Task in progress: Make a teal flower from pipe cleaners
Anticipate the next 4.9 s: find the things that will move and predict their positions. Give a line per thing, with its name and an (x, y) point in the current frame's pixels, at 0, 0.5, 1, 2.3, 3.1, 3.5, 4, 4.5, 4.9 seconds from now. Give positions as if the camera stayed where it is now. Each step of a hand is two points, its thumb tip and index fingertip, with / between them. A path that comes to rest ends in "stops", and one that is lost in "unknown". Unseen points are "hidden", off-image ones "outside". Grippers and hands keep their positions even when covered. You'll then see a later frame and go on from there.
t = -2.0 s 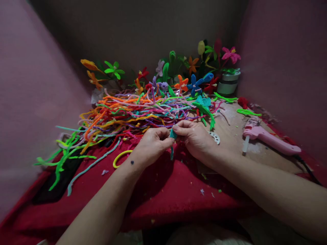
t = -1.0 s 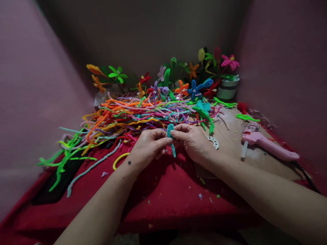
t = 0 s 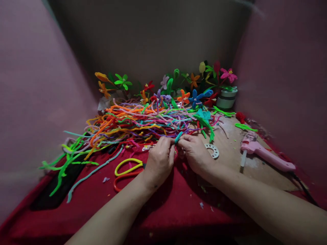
teal pipe cleaner petal: (178, 138) (177, 139) (172, 136) (170, 145) (171, 149) (176, 139) (177, 140) (176, 140) (174, 141)
left hand: (172, 145)/(177, 145) (173, 145)/(175, 147) (177, 141)/(172, 136) (175, 142)/(169, 145) (169, 137)/(169, 142) (178, 147)/(174, 147) (171, 145)/(173, 150) (168, 136)/(167, 139) (173, 139)/(173, 142)
right hand: (178, 144)/(181, 146) (177, 143)/(177, 147) (175, 139)/(173, 144) (169, 150)/(171, 154) (168, 150)/(175, 156) (173, 141)/(177, 146) (174, 143)/(180, 148) (173, 142)/(180, 149) (171, 144)/(179, 151)

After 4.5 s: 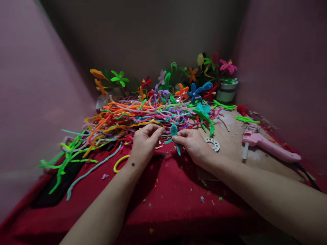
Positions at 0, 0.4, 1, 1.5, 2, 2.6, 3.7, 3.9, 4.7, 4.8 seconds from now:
teal pipe cleaner petal: (174, 134) (172, 136) (175, 131) (177, 129) (178, 129) (180, 127) (180, 127) (180, 127) (177, 129) (177, 129)
left hand: (165, 130)/(165, 133) (171, 133)/(171, 136) (168, 134)/(167, 140) (180, 144)/(177, 146) (177, 147)/(175, 141) (180, 146)/(179, 148) (180, 148)/(180, 150) (179, 147)/(180, 149) (177, 150)/(179, 150) (177, 150)/(179, 149)
right hand: (171, 136)/(179, 144) (169, 139)/(177, 145) (172, 134)/(179, 140) (173, 131)/(177, 135) (174, 130)/(179, 135) (175, 129)/(178, 133) (175, 129)/(177, 133) (174, 130)/(176, 133) (173, 132)/(176, 135) (172, 132)/(175, 136)

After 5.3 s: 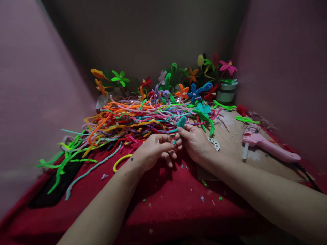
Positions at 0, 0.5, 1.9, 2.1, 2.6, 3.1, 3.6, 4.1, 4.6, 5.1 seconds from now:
scissors with yellow and red handles: (123, 163) (123, 163) (123, 163) (123, 163) (123, 163) (123, 163) (123, 163) (140, 166) (138, 148) (156, 146)
left hand: (176, 149)/(179, 148) (177, 150)/(180, 150) (174, 144)/(175, 151) (173, 144)/(175, 149) (168, 133)/(167, 140) (175, 142)/(174, 147) (167, 140)/(166, 147) (135, 166)/(132, 168) (143, 150)/(145, 141) (149, 150)/(161, 139)

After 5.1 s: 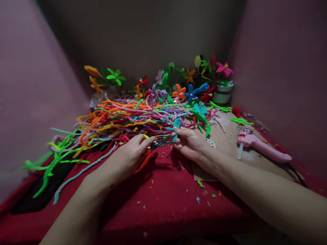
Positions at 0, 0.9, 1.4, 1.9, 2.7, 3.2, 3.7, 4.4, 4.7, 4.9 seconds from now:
teal pipe cleaner petal: (176, 127) (174, 128) (173, 128) (172, 129) (173, 129) (176, 125) (174, 126) (169, 131) (166, 135) (166, 137)
scissors with yellow and red handles: (152, 146) (156, 152) (156, 154) (156, 154) (157, 154) (144, 148) (134, 153) (115, 161) stops
left hand: (144, 151)/(157, 139) (151, 156)/(165, 144) (153, 159)/(166, 145) (152, 157)/(166, 146) (155, 158)/(166, 148) (142, 156)/(152, 150) unknown
right hand: (173, 129)/(177, 131) (171, 132)/(175, 132) (170, 132)/(175, 133) (171, 133)/(175, 133) (172, 133)/(175, 133) (174, 129)/(179, 129) (171, 130)/(174, 131) (166, 136)/(173, 142) (164, 142)/(168, 143) (165, 143)/(168, 143)

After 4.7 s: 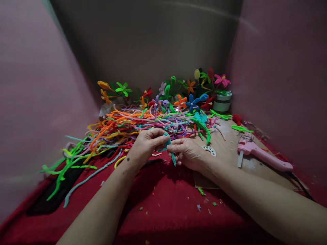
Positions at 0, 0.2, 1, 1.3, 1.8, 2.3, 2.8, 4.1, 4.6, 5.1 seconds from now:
teal pipe cleaner petal: (168, 143) (168, 144) (170, 148) (169, 146) (171, 142) (169, 145) (172, 140) (171, 139) (175, 137) (180, 133)
left hand: (172, 138)/(169, 141) (171, 139)/(169, 141) (171, 141)/(170, 146) (173, 141)/(168, 148) (174, 139)/(170, 147) (173, 142)/(169, 146) (168, 134)/(170, 141) (174, 142)/(170, 149) (171, 143)/(170, 147) (174, 144)/(172, 147)
right hand: (166, 149)/(170, 150) (167, 150)/(170, 150) (167, 151)/(171, 154) (168, 150)/(172, 153) (170, 149)/(175, 152) (167, 151)/(169, 153) (169, 143)/(174, 149) (173, 135)/(172, 140) (172, 138)/(173, 141) (175, 135)/(178, 141)

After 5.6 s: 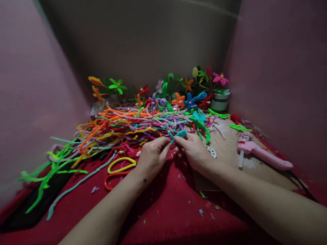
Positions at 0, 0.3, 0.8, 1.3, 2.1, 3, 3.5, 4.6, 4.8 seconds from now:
teal pipe cleaner petal: (179, 135) (179, 136) (179, 138) (179, 137) (181, 132) (185, 127) (184, 130) (182, 133) (182, 133)
left hand: (172, 145)/(175, 147) (173, 144)/(173, 150) (173, 145)/(173, 150) (170, 147)/(172, 150) (172, 146)/(173, 147) (165, 139)/(167, 139) (166, 144)/(169, 146) (168, 144)/(167, 147) (168, 144)/(166, 147)
right hand: (173, 137)/(175, 142) (172, 137)/(175, 143) (172, 140)/(178, 148) (171, 138)/(177, 146) (173, 132)/(174, 140) (181, 129)/(184, 127) (181, 130)/(182, 129) (178, 135)/(182, 133) (179, 136)/(183, 132)

